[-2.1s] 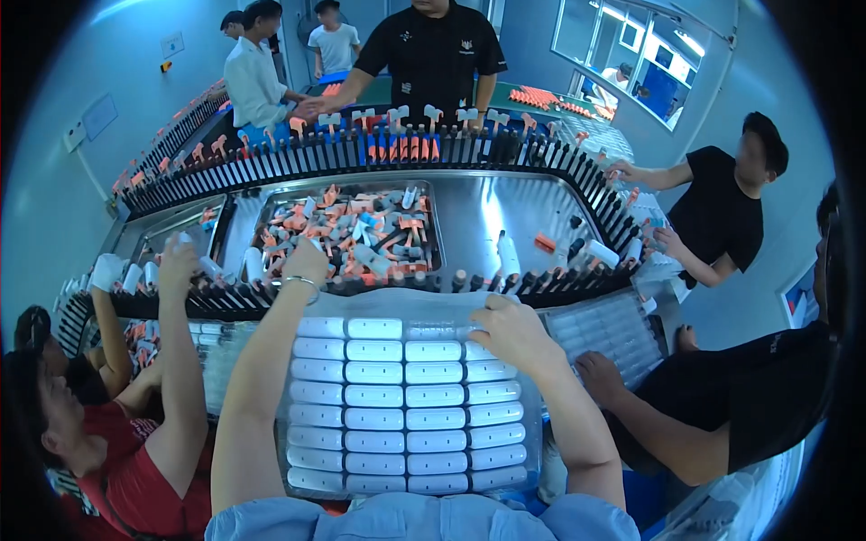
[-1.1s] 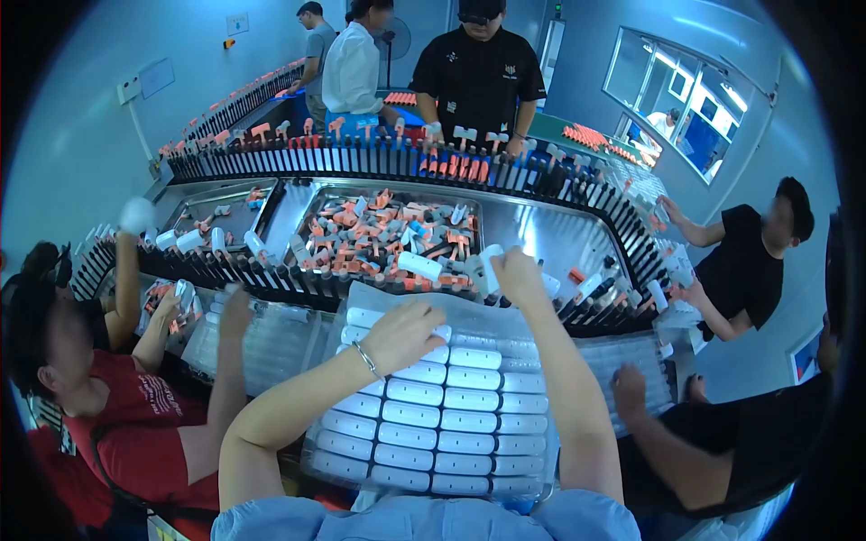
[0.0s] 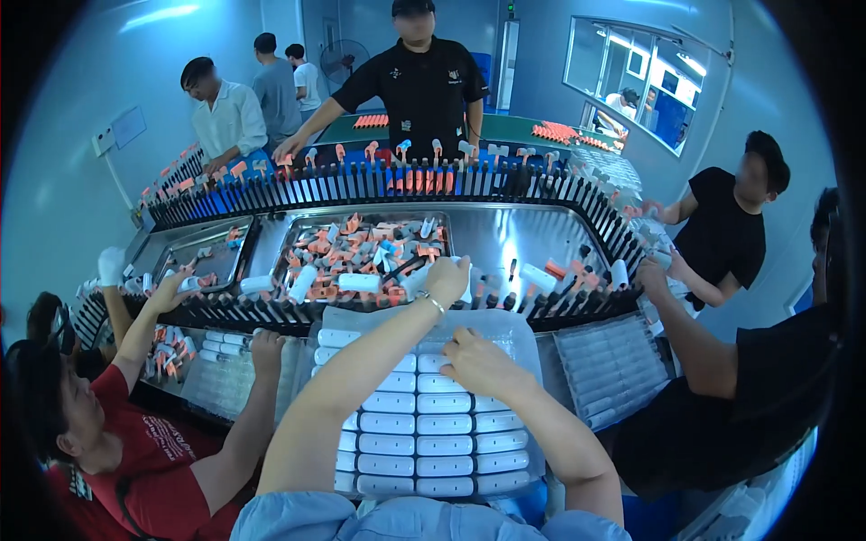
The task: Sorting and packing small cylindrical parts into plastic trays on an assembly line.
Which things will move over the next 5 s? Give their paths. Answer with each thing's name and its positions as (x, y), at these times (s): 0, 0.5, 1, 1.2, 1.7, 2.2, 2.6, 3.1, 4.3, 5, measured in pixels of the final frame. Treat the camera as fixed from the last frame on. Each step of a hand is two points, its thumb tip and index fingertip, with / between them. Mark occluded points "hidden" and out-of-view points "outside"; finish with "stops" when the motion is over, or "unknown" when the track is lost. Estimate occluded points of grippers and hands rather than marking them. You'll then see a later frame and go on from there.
white plastic shell: (461, 280) (417, 267) (357, 277) (357, 277) (357, 277) (357, 277) (357, 277) hidden hidden hidden
white plastic shell: (440, 364) (532, 299) (490, 270) (447, 265) (373, 275) (322, 275) (322, 275) hidden hidden hidden
white plastic shell: (395, 362) (395, 362) (395, 362) (389, 361) (398, 361) (426, 305) (494, 281) (445, 269) hidden hidden
white plastic shell: (497, 382) (497, 382) (497, 382) (497, 382) (497, 382) (496, 383) (493, 378) (498, 380) (457, 274) (318, 281)
white plastic shell: (441, 384) (441, 384) (441, 384) (441, 384) (441, 384) (441, 384) (441, 384) (441, 384) (444, 381) (457, 367)
left hand: (471, 257)/(453, 273) (421, 279)/(409, 268) (399, 310)/(397, 294) (382, 353)/(383, 343) (398, 367)/(396, 352) (434, 317)/(422, 293) (500, 267)/(491, 277) (455, 277)/(434, 271) (432, 389)/(439, 370) (445, 377)/(451, 356)
right hand: (446, 370)/(453, 357) (536, 299)/(539, 290) (481, 273)/(492, 265) (454, 259)/(466, 261) (386, 291)/(391, 274) (501, 391)/(500, 379) (497, 385)/(494, 371) (499, 388)/(497, 374) (448, 290)/(464, 275) (503, 406)/(502, 392)

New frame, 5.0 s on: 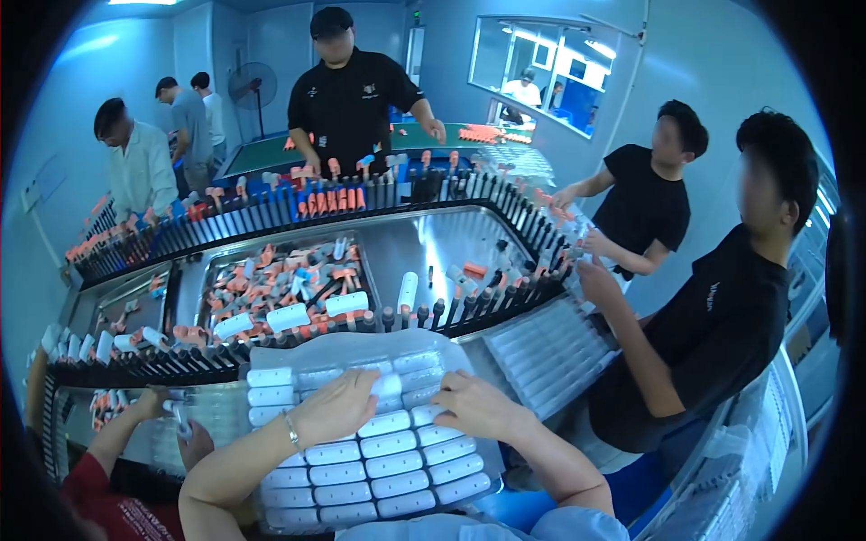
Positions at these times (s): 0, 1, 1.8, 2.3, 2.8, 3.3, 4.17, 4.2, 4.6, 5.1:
white plastic shell: (386, 388) (336, 289) (231, 325) (231, 325) hidden hidden hidden hidden hidden hidden
white plastic shell: (432, 414) (402, 302) (274, 309) (223, 319) hidden hidden hidden hidden hidden hidden
white plastic shell: (326, 415) (326, 415) (303, 410) (314, 342) (400, 288) (335, 300) (172, 323) (172, 323) (172, 323) hidden
white plastic shell: (384, 423) (384, 423) (384, 423) (367, 428) (367, 425) (405, 295) (203, 315) (203, 315) (203, 315) hidden
white plastic shell: hidden (263, 378) (263, 378) (263, 378) (263, 378) (263, 378) (264, 381) (266, 380) (312, 320) (391, 277)
left hand: (375, 402)/(376, 379) (348, 296)/(331, 290) (312, 421)/(308, 406) (323, 343)/(316, 327) (417, 288)/(400, 282) (347, 304)/(337, 282) (264, 383)/(262, 368) (265, 382)/(263, 368) (314, 312)/(307, 307) (402, 274)/(381, 283)
right hand: (441, 419)/(437, 404) (405, 290)/(415, 289) (281, 326)/(293, 304) (377, 423)/(381, 414) (382, 430)/(383, 414) (426, 303)/(421, 287) (321, 376)/(323, 367) (332, 392)/(334, 383) (423, 452)/(422, 436) (430, 443)/(435, 429)

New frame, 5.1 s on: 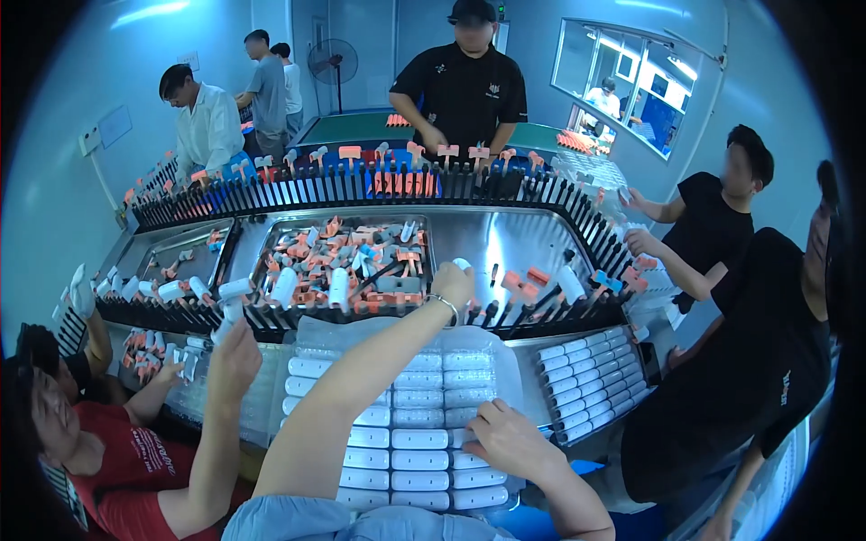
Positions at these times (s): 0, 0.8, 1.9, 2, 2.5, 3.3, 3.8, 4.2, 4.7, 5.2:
clear plastic tray: (392, 426) (392, 426) (392, 426) (392, 426) (392, 426) (392, 426) (406, 415) (392, 404) (377, 408) (383, 403)
white plastic shell: (467, 438) (410, 278) hidden hidden hidden hidden hidden hidden hidden hidden
white plastic shell: hidden (304, 286) (414, 280) (422, 275) (382, 279) (213, 287) (178, 274) (178, 274) hidden hidden
white plastic shell: (419, 440) (419, 440) (406, 438) (406, 439) (411, 464) (396, 446) (421, 369) (448, 270) (356, 290) (356, 290)
white plastic shell: hidden hidden hidden hidden hidden (420, 452) (420, 452) (420, 452) (420, 452) (408, 429)
left hand: (473, 269)/(450, 273) (352, 316)/(345, 298) (415, 280)/(403, 270) (407, 282)/(417, 265) (383, 292)/(383, 270) (250, 290)/(252, 282) (296, 406)/(314, 412) (260, 401)/(288, 404) (254, 413)/(268, 405) (259, 420)/(262, 401)
right hand: (471, 445)/(479, 432) (406, 280)/(416, 280) (417, 448)/(425, 437) (417, 448)/(425, 436) (423, 471)/(428, 457) (415, 455)/(412, 439) (444, 382)/(443, 359) (454, 276)/(463, 270) (422, 397)/(428, 388) (425, 432)/(427, 410)

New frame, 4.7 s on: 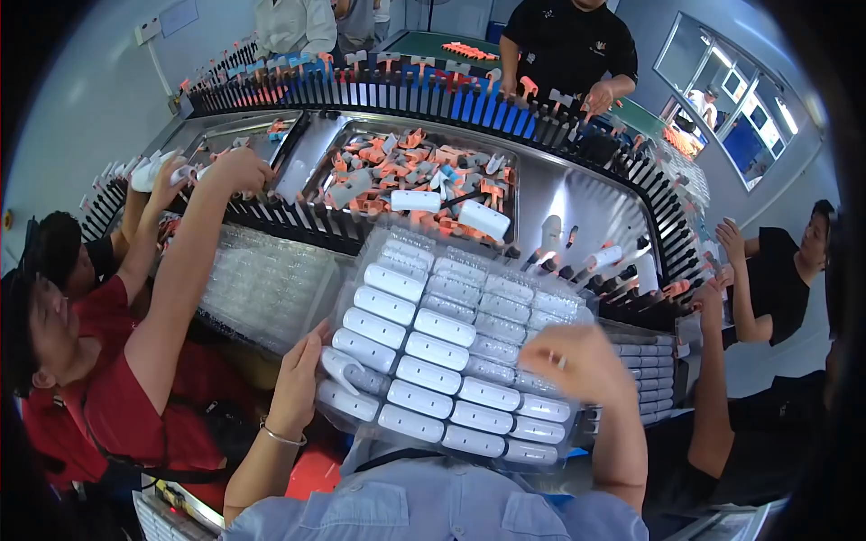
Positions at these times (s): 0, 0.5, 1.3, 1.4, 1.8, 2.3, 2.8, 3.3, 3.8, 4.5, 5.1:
white plastic shell: (490, 395) (493, 389) (547, 233) (541, 230) (560, 214) (588, 244) (536, 211) (481, 219) (398, 190) hidden hidden
white plastic shell: (348, 400) (348, 400) (347, 404) (351, 407) (322, 348) (483, 227) (470, 195) (424, 197) (342, 172) hidden hidden
white plastic shell: hidden hidden (393, 284) (393, 284) (393, 284) (393, 284) (393, 284) (393, 284) (393, 284) (409, 267) (488, 201)
white plastic shell: hidden hidden hidden hidden hidden hidden hidden hidden hidden (526, 274) (578, 349)
left hand: (315, 334)/(328, 324) (321, 344)/(325, 320) (343, 419)/(352, 395) (343, 420)/(352, 398) (318, 366)/(315, 323) (477, 246)/(475, 219) (476, 201)/(454, 190) (424, 209)/(415, 188) (363, 178)/(357, 161) (403, 282)/(405, 258) (498, 222)/(480, 203)
right hand: (527, 359)/(532, 350) (514, 395)/(521, 371) (556, 239)/(563, 240) (545, 232)/(553, 239) (576, 214)/(576, 220) (587, 238)/(598, 239) (537, 216)/(545, 192) (493, 233)/(475, 211) (439, 232)/(440, 220) (542, 296)/(549, 275) (586, 358)/(590, 342)

